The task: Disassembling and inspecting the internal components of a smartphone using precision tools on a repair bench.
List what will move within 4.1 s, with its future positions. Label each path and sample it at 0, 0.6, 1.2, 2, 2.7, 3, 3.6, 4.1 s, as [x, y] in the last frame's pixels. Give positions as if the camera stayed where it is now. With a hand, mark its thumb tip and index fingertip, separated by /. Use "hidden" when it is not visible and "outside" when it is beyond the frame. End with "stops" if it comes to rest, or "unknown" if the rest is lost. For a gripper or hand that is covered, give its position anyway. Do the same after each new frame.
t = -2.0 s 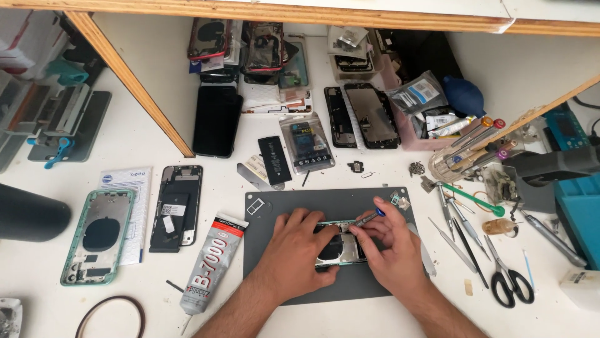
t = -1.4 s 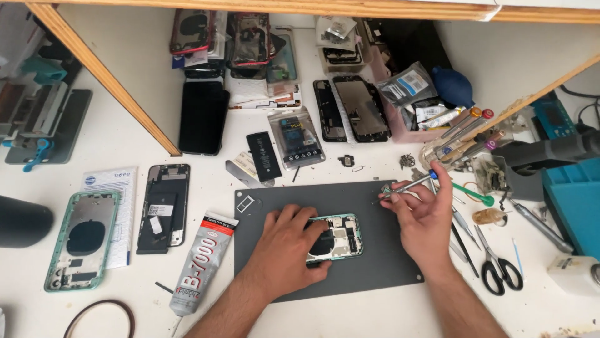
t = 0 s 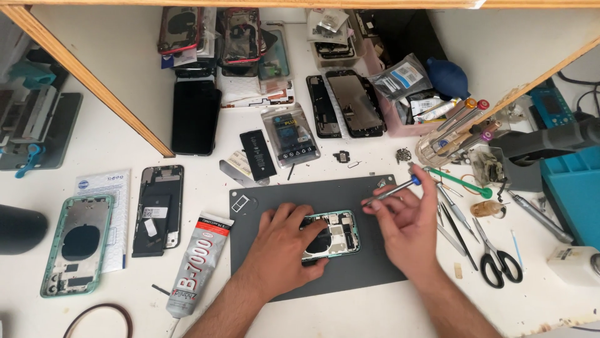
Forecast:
blue-capped precision screwdriver: [393, 191] [353, 213] [350, 213] [343, 217] [344, 219] [343, 220] [344, 223] hidden
right hand: [376, 206]/[411, 169] [344, 226]/[364, 198] [343, 225]/[361, 196] [344, 226]/[346, 206] [343, 228]/[348, 208] [344, 225]/[346, 209] [345, 229]/[344, 215] [340, 232]/[346, 216]

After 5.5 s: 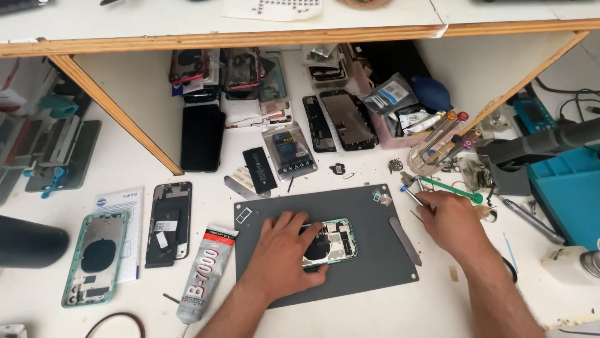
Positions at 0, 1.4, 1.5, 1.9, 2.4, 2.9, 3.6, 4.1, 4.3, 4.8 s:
silver precision screwdriver: hidden [405, 166] [383, 168] [365, 178] [357, 182] [379, 175] [350, 197] [355, 198] [354, 201] [351, 203]
left hand: [326, 268]/[318, 227] [325, 268]/[317, 228] [325, 268]/[318, 227] [324, 266]/[317, 226] [324, 266]/[315, 227] [323, 239]/[310, 219] [317, 225]/[313, 219] stops
right hand: [420, 207]/[415, 198] [397, 171]/[390, 164] [376, 178]/[375, 163] [357, 191]/[372, 156] [350, 194]/[363, 162] [371, 183]/[397, 147] [344, 206]/[368, 165] [346, 208]/[379, 168] [342, 214]/[376, 175] [338, 218]/[363, 179]

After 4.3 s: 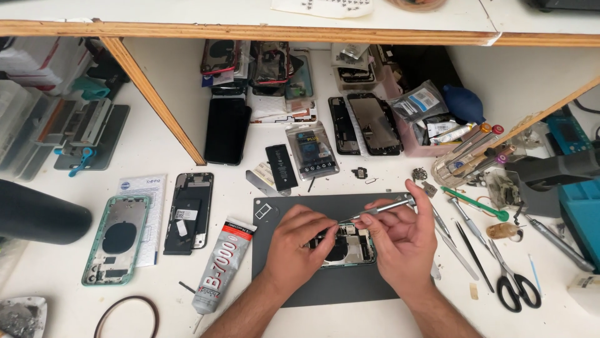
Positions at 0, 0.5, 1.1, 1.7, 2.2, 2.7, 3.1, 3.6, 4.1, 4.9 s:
opened green phone with internal components: [340, 245] [340, 245] [340, 245] [339, 244] [340, 244] [339, 245] [342, 245] [417, 265] [407, 263] [338, 251]
silver precision screwdriver: [381, 208] [377, 210] [377, 209] [355, 212] [355, 213] [353, 213] [353, 215] hidden hidden [352, 226]
left hand: [336, 226]/[337, 224] [338, 229]/[337, 225] [337, 227]/[333, 223] [330, 233]/[327, 218] [337, 249]/[326, 220] [337, 249]/[325, 221] [348, 273]/[325, 223] [403, 292]/[394, 248] [393, 289]/[386, 244] [337, 281]/[323, 235]
right hand: [367, 221]/[406, 183] [362, 224]/[392, 187] [359, 221]/[390, 188] [350, 219]/[361, 190] [346, 221]/[356, 193] [346, 220]/[354, 195] [340, 225]/[348, 202] [426, 237]/[436, 222] [423, 237]/[430, 223] [348, 230]/[349, 215]

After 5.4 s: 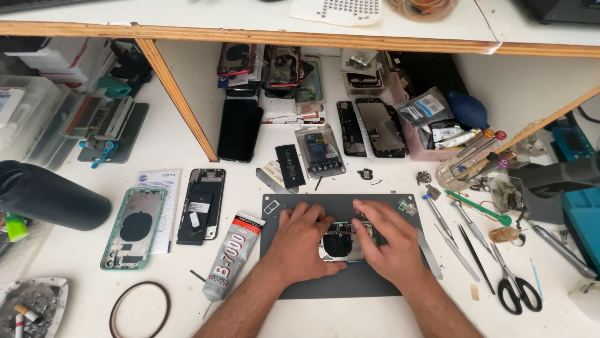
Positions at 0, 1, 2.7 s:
silver precision screwdriver: [358, 215] [359, 214] [445, 228]
left hand: [344, 269]/[331, 223] [344, 269]/[331, 223] [338, 262]/[338, 245]
right hand: [359, 219]/[356, 207] [355, 220]/[356, 202] [383, 258]/[370, 241]

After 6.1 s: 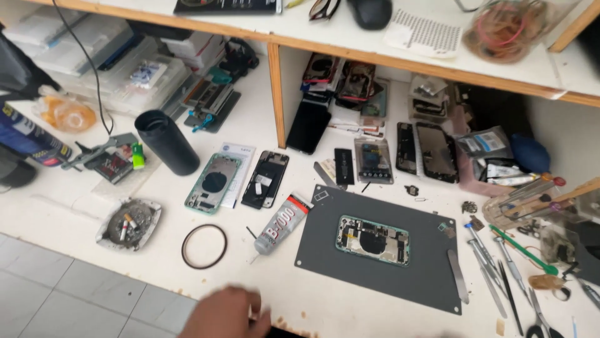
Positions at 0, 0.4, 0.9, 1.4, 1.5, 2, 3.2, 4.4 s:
opened green phone with internal components: [372, 240] [375, 243] [374, 243] [373, 244] [371, 244] [372, 244] [383, 268] [384, 282]
left hand: [263, 311]/[256, 310] [280, 253]/[260, 223] [280, 245]/[266, 225] [281, 245]/[268, 225] [281, 245]/[268, 225] [280, 245]/[268, 225] [374, 264]/[373, 224] [385, 264]/[397, 250]
right hand: [413, 314]/[422, 330] [382, 257]/[380, 221] [364, 263]/[367, 231] [358, 251]/[365, 230] [354, 249]/[359, 228] [352, 248]/[355, 230] [379, 273]/[378, 234] [376, 283]/[366, 239]

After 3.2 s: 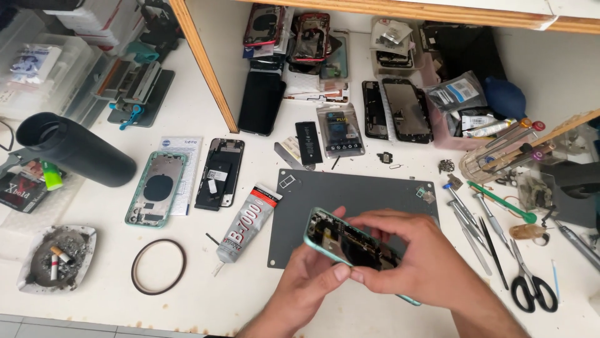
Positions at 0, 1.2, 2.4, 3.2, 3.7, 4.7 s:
opened green phone with internal components: [361, 253] [362, 275] [357, 254] [359, 256] [363, 266] [352, 258]
left hand: [345, 267]/[342, 211] [356, 277]/[370, 248] [337, 238]/[357, 236] [340, 238]/[361, 237] [342, 246]/[362, 241] [326, 238]/[338, 227]
right hand: [354, 271]/[348, 223] [350, 291]/[334, 236] [353, 217]/[357, 212] [359, 215]/[360, 212] [359, 219]/[349, 207] [376, 226]/[361, 209]

